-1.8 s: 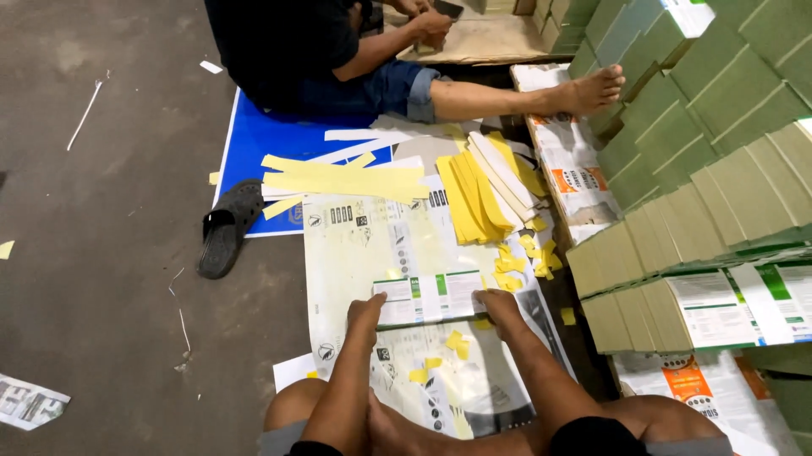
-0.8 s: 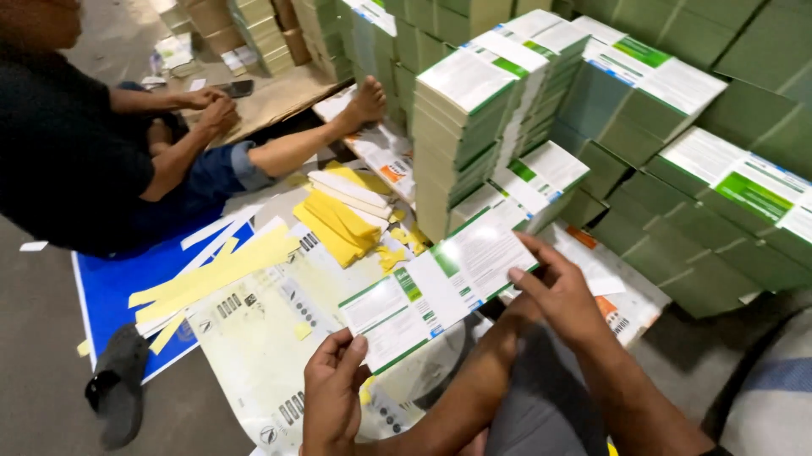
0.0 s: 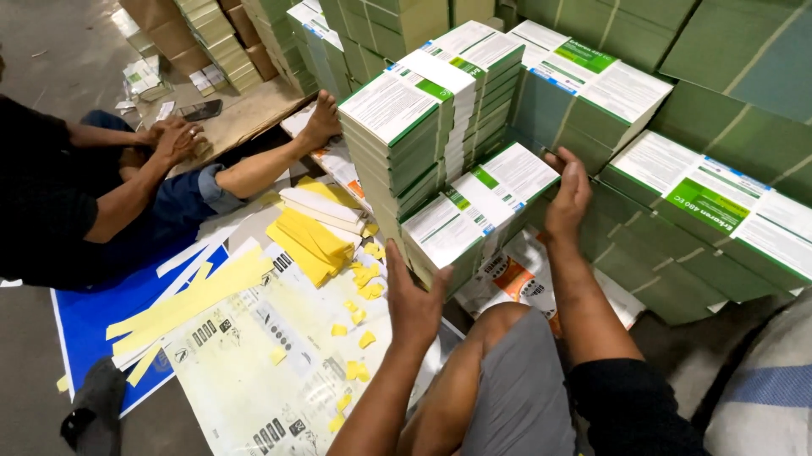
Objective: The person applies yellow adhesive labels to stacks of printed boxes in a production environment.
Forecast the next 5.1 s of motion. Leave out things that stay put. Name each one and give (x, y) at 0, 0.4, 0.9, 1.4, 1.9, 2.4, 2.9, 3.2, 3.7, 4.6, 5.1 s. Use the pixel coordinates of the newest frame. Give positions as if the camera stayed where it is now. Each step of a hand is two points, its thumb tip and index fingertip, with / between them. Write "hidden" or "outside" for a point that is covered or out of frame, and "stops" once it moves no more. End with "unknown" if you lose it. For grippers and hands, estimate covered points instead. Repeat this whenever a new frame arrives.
banded stack of green-and-white printed sheets: (482, 208) (476, 212) (479, 209) (477, 204) (448, 217) stops
yellow-backed adhesive strip: hidden hidden hidden hidden hidden hidden hidden hidden (289, 270) (263, 366) (277, 355)
left hand: (448, 264)/(391, 243) (467, 267)/(401, 244) (443, 256)/(403, 260) (452, 236)/(407, 262) (288, 366)/(299, 376) (279, 395)/(286, 398) (280, 390)/(292, 390) (287, 390)/(298, 391) (294, 391)/(304, 396) (296, 404)/(297, 410) (301, 403)/(302, 412)
right hand: (572, 164)/(558, 147) (568, 158)/(535, 158) (558, 143)/(533, 156) (541, 138)/(548, 161) (519, 252)/(515, 246) (327, 343)/(325, 325) (316, 298)/(311, 287) (325, 293)/(321, 287) (323, 292)/(321, 288) (292, 407)/(290, 399) (297, 405)/(293, 391)

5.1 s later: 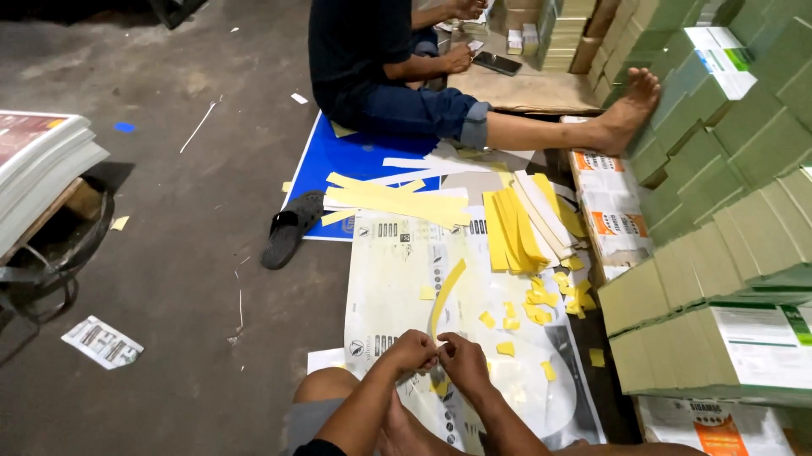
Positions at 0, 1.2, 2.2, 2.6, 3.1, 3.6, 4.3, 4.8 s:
yellow-backed adhesive strip: (444, 298) (431, 291) (434, 294) (430, 294) (425, 297) (416, 303) (434, 302) (455, 299)
left hand: (436, 349)/(433, 358) (430, 349)/(436, 349) (426, 341)/(425, 344) (424, 341)/(425, 342) (427, 338)/(429, 349) (422, 343)/(425, 351) (428, 349)/(429, 358) (419, 332)/(425, 353)
right hand: (440, 351)/(441, 337) (437, 342)/(445, 324) (435, 337)/(431, 341) (433, 338)/(432, 338) (432, 349)/(433, 346) (431, 351)/(432, 347) (443, 337)/(443, 339) (468, 338)/(476, 332)

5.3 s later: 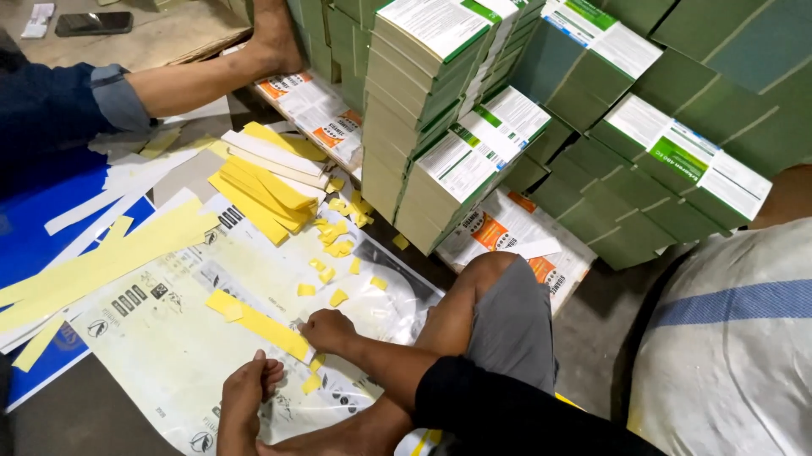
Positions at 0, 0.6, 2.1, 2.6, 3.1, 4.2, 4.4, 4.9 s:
stack of green-and-white printed sheets: (685, 155) (685, 155) (681, 137) (683, 135) (686, 142) (328, 355) (216, 421) (211, 327)
right hand: (300, 331)/(311, 336) (445, 269)/(441, 254) (657, 171)/(675, 135) (656, 171)/(673, 138) (663, 173)/(678, 152) unknown

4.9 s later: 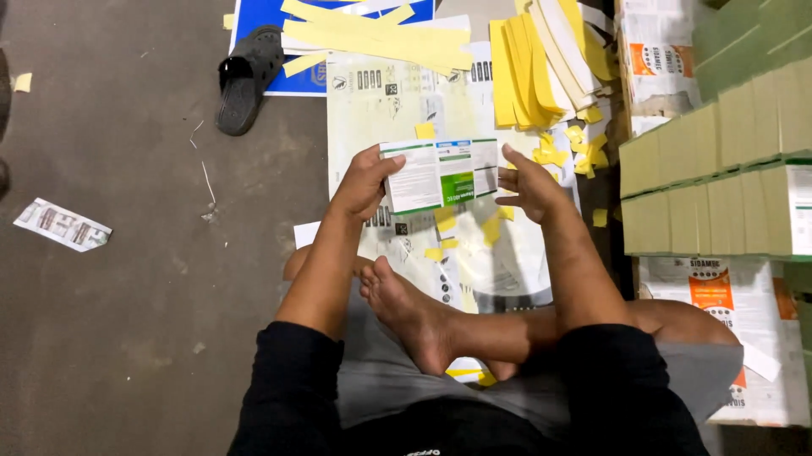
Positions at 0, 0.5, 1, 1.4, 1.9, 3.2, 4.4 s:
stack of green-and-white printed sheets: (440, 175) (451, 172) (447, 176) (445, 178) (450, 179) (432, 208) (428, 202)
left hand: (399, 159)/(407, 149) (404, 176)/(409, 161) (399, 185)/(376, 151) (397, 192)/(376, 162) (392, 186)/(388, 170) (379, 200)/(374, 208) (418, 228)/(416, 217)
right hand: (510, 151)/(509, 153) (499, 174)/(500, 160) (492, 184)/(509, 156) (493, 184)/(512, 158) (502, 187)/(504, 168) (485, 204)/(486, 211) (476, 198)/(485, 198)

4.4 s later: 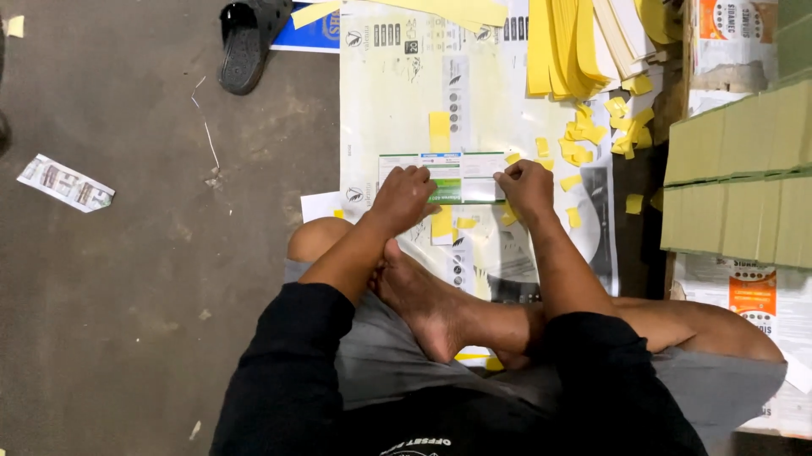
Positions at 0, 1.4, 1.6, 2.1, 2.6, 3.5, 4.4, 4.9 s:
yellow-backed adhesive strip: (439, 137) (435, 169) (436, 170) (434, 172) (436, 173) (432, 172) (445, 173) (445, 173)
yellow-backed adhesive strip: hidden hidden hidden hidden hidden hidden (574, 20) (543, 35)
left hand: (430, 207)/(428, 195) (425, 204)/(422, 194) (426, 202)/(433, 178) (427, 202)/(431, 186) (408, 187)/(429, 178) (407, 184)/(423, 161) (425, 199)/(444, 133) (449, 167)/(445, 164)
right hand: (496, 177)/(507, 177) (445, 186)/(441, 180) (455, 195)/(443, 185) (445, 229)/(446, 210) (441, 177)/(448, 158) (431, 174)/(457, 126) (585, 79)/(589, 83) (519, 122)/(517, 114)

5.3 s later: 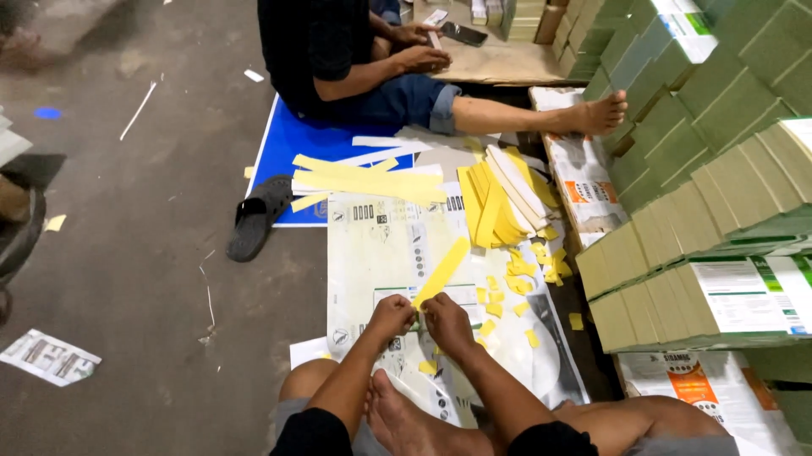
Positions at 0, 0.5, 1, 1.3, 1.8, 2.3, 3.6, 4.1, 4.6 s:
yellow-backed adhesive strip: (440, 274) (441, 261) (436, 260) (435, 261) (433, 260) (426, 263) (427, 261) (436, 265) (428, 259)
right hand: (426, 314)/(424, 306) (422, 310)/(421, 302) (428, 307)/(428, 296) (423, 309)/(431, 293) (425, 310)/(428, 294) (423, 308)/(428, 290) (422, 306)/(429, 292) (429, 306)/(424, 303) (424, 307)/(425, 306)

